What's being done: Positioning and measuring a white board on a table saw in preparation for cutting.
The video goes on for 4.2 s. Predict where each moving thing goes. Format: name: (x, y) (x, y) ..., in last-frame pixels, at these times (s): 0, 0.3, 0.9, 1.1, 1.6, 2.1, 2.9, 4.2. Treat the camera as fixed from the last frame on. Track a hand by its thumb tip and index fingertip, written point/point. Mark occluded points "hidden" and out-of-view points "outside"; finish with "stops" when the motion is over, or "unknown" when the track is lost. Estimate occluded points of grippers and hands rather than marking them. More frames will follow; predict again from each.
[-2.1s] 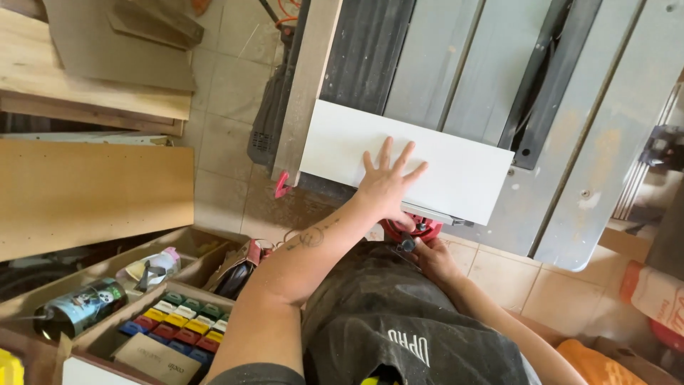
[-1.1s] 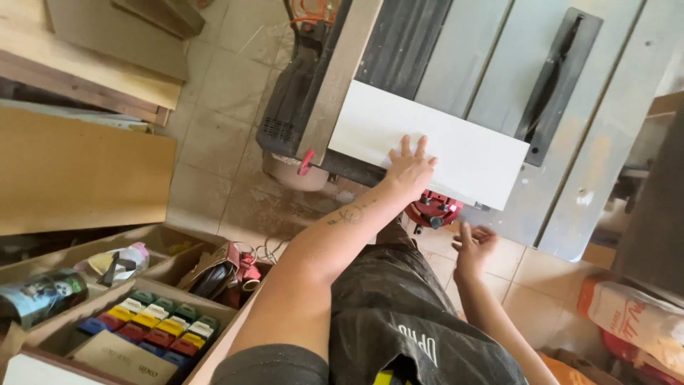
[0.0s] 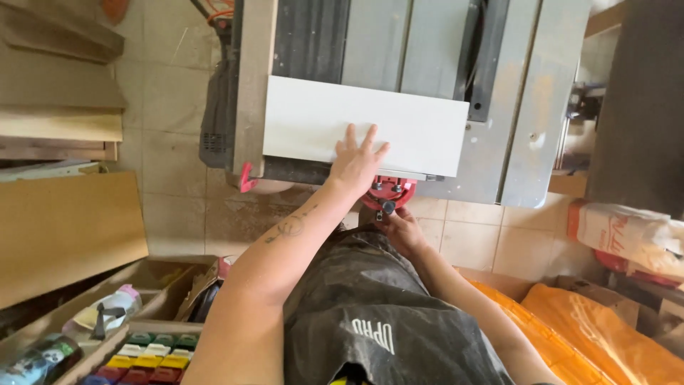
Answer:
white rectangular board: (366, 126) (363, 121) (367, 117) (367, 114) (361, 111) (363, 104) (367, 101) (369, 69)
red miter gauge: (389, 194) (388, 187) (389, 183) (389, 180) (381, 177) (376, 170) (387, 165) (390, 136)
left hand: (364, 167)/(386, 148) (358, 166)/(384, 143) (362, 157)/(386, 137) (364, 152)/(386, 135) (357, 162)/(382, 132) (358, 155)/(382, 125) (361, 157)/(385, 121) (368, 125)/(390, 88)
right hand: (386, 206)/(387, 195) (386, 202)/(386, 191) (386, 193)/(387, 189) (386, 193)/(388, 186) (381, 186)/(382, 190) (375, 187)/(372, 188) (369, 195)/(386, 176) (377, 169)/(389, 151)

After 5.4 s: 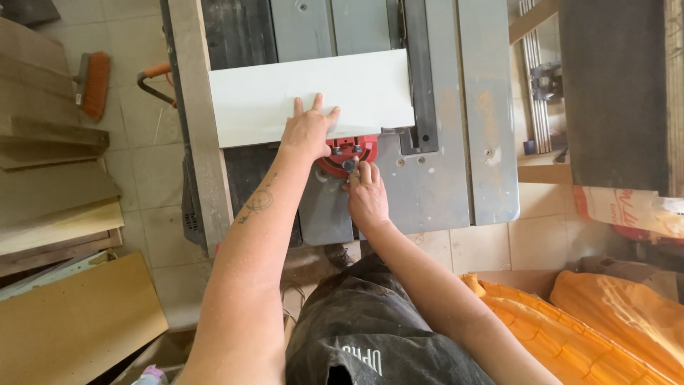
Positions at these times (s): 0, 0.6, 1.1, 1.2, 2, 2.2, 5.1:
white rectangular board: (312, 97) (311, 77) (305, 51) (303, 45) outside outside outside
red miter gauge: (347, 155) (346, 136) (341, 107) (340, 101) (344, 219) stops
left hand: (321, 149)/(337, 110) (320, 131)/(335, 91) (317, 106)/(331, 64) (316, 101)/(330, 58) (305, 52)/(319, 10) (306, 54)/(318, 7) unknown
right hand: (344, 187)/(355, 162) (343, 170)/(354, 143) (361, 179)/(353, 164) (419, 101)/(411, 93) outside outside outside

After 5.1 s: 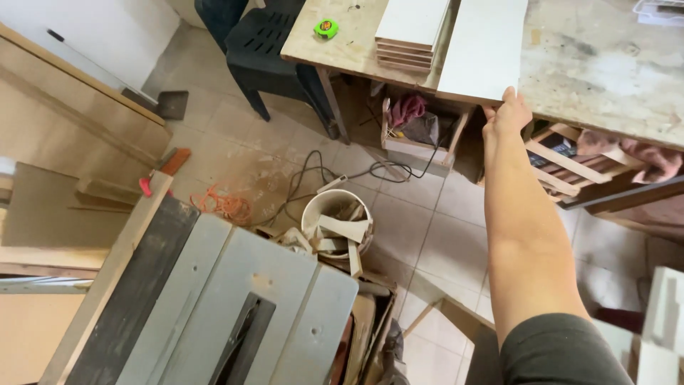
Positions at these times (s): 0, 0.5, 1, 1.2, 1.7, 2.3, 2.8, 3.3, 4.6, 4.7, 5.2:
right hand: (514, 85)/(518, 87) (528, 53)/(516, 58) (508, 173)/(497, 160) (457, 251)/(448, 249) outside outside outside outside outside outside outside

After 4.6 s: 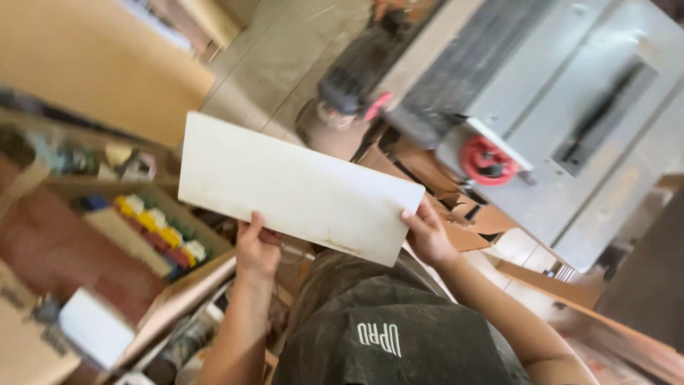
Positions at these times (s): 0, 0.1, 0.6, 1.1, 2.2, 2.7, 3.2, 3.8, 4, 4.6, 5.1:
white rectangular board: (299, 188) (327, 181) (424, 170) (409, 104) (387, 119) (380, 123) (418, 131) (490, 120) (519, 106) (518, 128) (486, 122)
red miter gauge: (488, 160) (488, 160) (488, 160) (488, 160) (488, 160) (488, 160) (488, 160) (501, 168) (465, 166) (469, 177) (467, 183)
left hand: (257, 207)/(251, 199) (286, 198)/(277, 187) (395, 178)/(382, 161) (364, 73)/(376, 77) (408, 148)/(432, 163) (329, 110)/(351, 128) (371, 29)/(406, 54) (511, 61)/(499, 64) (564, 85)/(531, 60) (562, 116)/(529, 94) (526, 115)/(500, 98)
right hand: (400, 210)/(402, 192) (424, 213)/(429, 191) (500, 216)/(493, 205) (459, 206)/(470, 172) (464, 149)/(472, 147) (466, 166)/(478, 170) (501, 195)/(503, 197) (455, 175)/(458, 198) (454, 177)/(472, 168) (464, 186)/(472, 176) (462, 194)/(469, 183)

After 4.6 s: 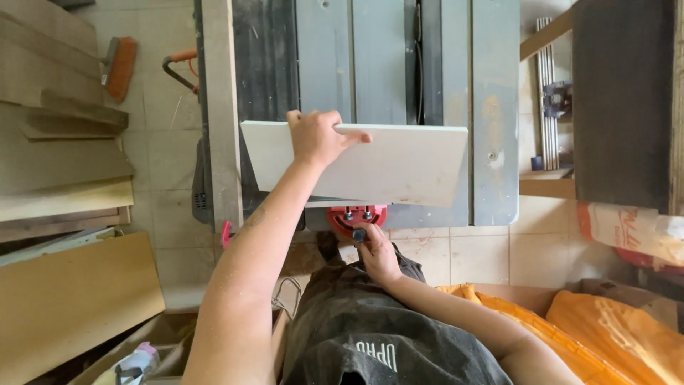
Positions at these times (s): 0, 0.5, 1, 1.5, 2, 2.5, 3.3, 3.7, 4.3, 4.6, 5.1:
white rectangular board: (355, 164) (333, 165) (336, 165) (333, 165) (325, 164) (329, 164) (328, 161) (323, 150) (324, 138) (323, 120) (321, 80)
red miter gauge: (358, 220) (362, 221) (364, 221) (366, 219) (358, 219) (364, 218) (365, 212) (358, 200) (356, 192) (355, 174) (353, 137)
left hand: (373, 140)/(336, 135) (354, 143)/(326, 139) (343, 159)/(323, 138) (349, 199)/(350, 156) (331, 216)/(341, 184) (334, 207)/(348, 188) (329, 210)/(344, 183) (328, 201)/(336, 171) (329, 186)/(335, 159) (329, 167)/(335, 139) (327, 129)/(334, 102)
right hand: (354, 240)/(354, 227) (361, 243)/(360, 229) (364, 241)/(372, 227) (371, 236)/(373, 242) (389, 209)/(427, 190) (373, 241)/(382, 234) (367, 226)/(368, 215) (363, 216)/(363, 217) (349, 228)/(360, 204) (342, 214)/(358, 186) (320, 258)/(323, 258)

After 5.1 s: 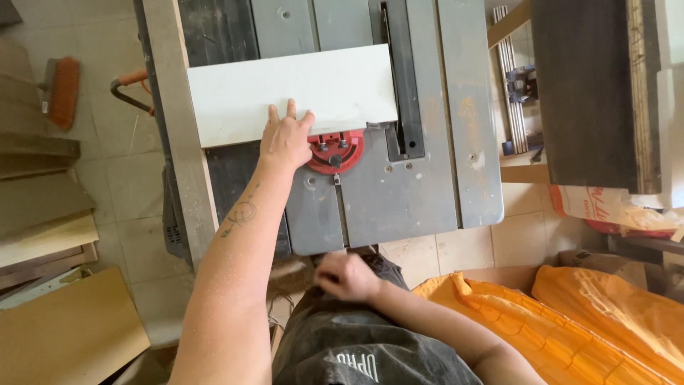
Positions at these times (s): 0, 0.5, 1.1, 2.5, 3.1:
white rectangular board: (293, 95) (285, 46) (276, 11) stops
red miter gauge: (333, 151) (327, 106) (319, 74) stops
left hand: (305, 146)/(309, 117) (296, 100)/(301, 71) (273, 63)/(288, 52) (282, 61)/(294, 45) (280, 63)/(293, 43)
right hand: (314, 283)/(317, 282) (309, 247)/(309, 249) (300, 231)/(298, 232) (548, 147)/(529, 138) outside

